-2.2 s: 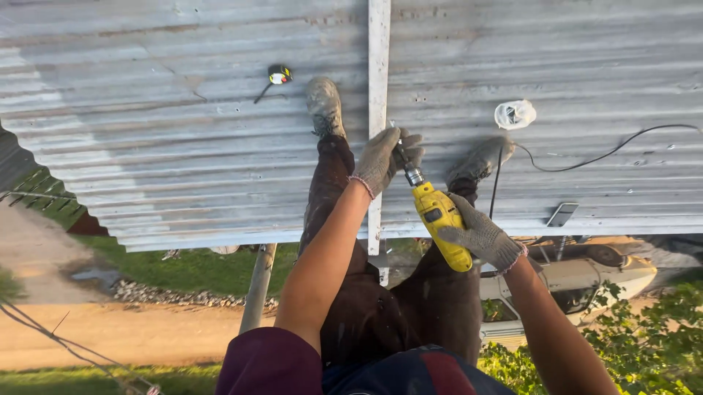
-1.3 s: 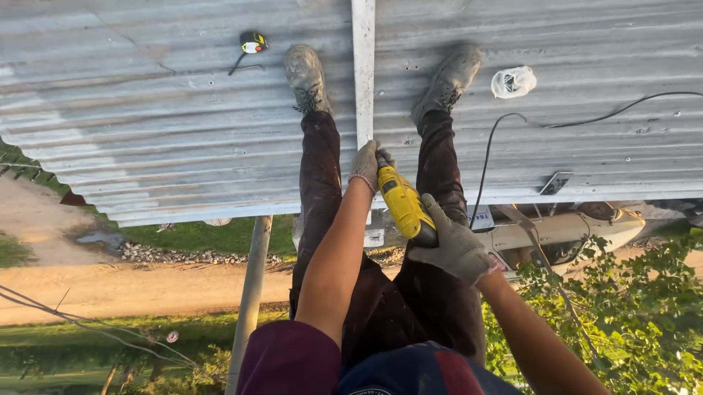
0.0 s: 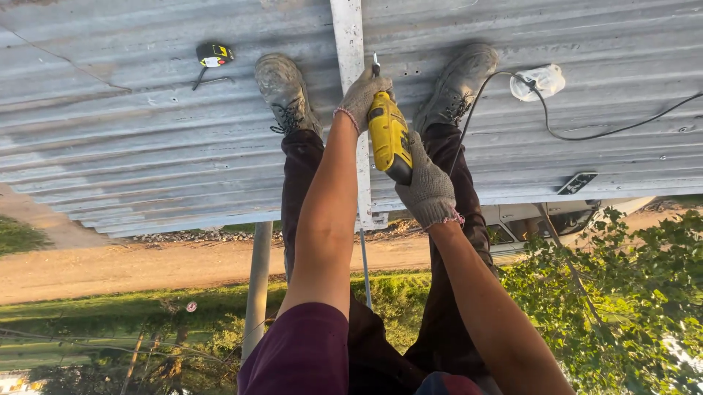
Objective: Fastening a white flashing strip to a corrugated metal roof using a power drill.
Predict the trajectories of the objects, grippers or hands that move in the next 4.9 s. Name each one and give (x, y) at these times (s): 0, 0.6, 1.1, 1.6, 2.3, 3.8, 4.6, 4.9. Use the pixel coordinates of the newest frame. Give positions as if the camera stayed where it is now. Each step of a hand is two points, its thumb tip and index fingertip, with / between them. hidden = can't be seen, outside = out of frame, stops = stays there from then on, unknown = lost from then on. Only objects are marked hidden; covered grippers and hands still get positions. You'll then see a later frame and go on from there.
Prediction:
yellow corded power drill: (388, 132) (388, 132) (381, 128) (371, 122) (376, 119) (388, 110) stops
small silver screw: (376, 59) (376, 58) (378, 63) (373, 58) (382, 57) (374, 22) stops
left hand: (392, 80)/(385, 61) (390, 78)/(386, 73) (409, 148)/(361, 126) (395, 128)/(357, 113) (400, 128)/(359, 108) (384, 32)/(379, 26) (387, 38)/(378, 32) (387, 39)/(380, 34)
right hand: (400, 180)/(413, 133) (399, 177)/(412, 130) (383, 175)/(402, 132) (377, 173)/(389, 126) (379, 175)/(396, 129) (398, 152)/(415, 104) stops

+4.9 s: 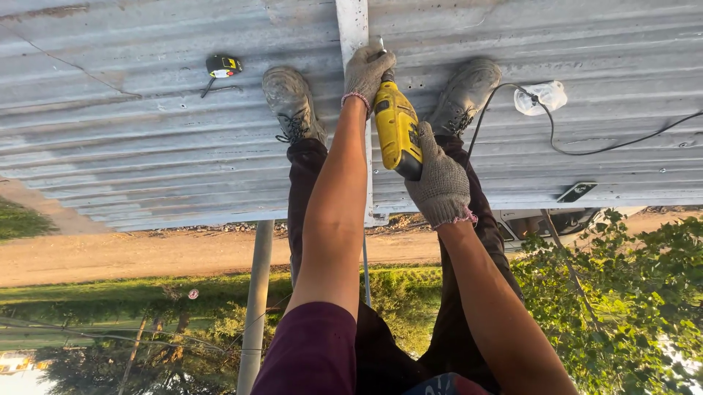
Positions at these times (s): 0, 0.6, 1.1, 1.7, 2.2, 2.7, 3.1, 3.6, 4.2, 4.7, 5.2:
yellow corded power drill: (397, 128) (401, 122) (394, 122) (395, 111) (391, 110) (390, 109) (392, 110) (390, 107) (389, 99) stops
left hand: (395, 58)/(388, 51) (314, 114)/(311, 108) (419, 129)/(381, 118) (424, 106)/(390, 104) (418, 106)/(388, 102) (417, 106)/(387, 101) (419, 106)/(390, 101) (414, 107)/(391, 102) (409, 96)/(392, 94) stops
right hand: (406, 169)/(423, 125) (414, 175)/(427, 123) (408, 175)/(418, 125) (415, 170)/(424, 118) (413, 169)/(422, 117) (413, 169)/(421, 116) (413, 169)/(423, 115) (414, 164)/(422, 114) (409, 153)/(417, 112) (413, 157)/(420, 108) (414, 159)/(420, 106)

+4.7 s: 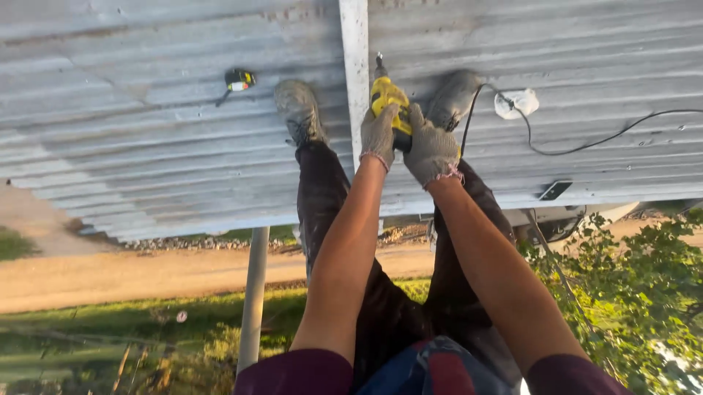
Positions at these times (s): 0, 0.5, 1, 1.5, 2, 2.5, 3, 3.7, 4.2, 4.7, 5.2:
left hand: (403, 100)/(389, 99) (404, 100)/(389, 99) (405, 100)/(389, 98) (404, 100)/(389, 99) (404, 100)/(388, 99) (402, 100)/(389, 100) (401, 100)/(388, 99) (401, 100)/(388, 99) (400, 98)/(387, 98) (398, 91)/(382, 97) (394, 85)/(383, 88)
right hand: (410, 150)/(414, 108) (410, 152)/(413, 107) (412, 153)/(416, 107) (409, 156)/(414, 108) (410, 155)/(414, 109) (410, 156)/(413, 110) (411, 154)/(413, 109) (410, 155)/(412, 108) (412, 156)/(413, 106) (404, 146)/(407, 107) (407, 136)/(409, 95)

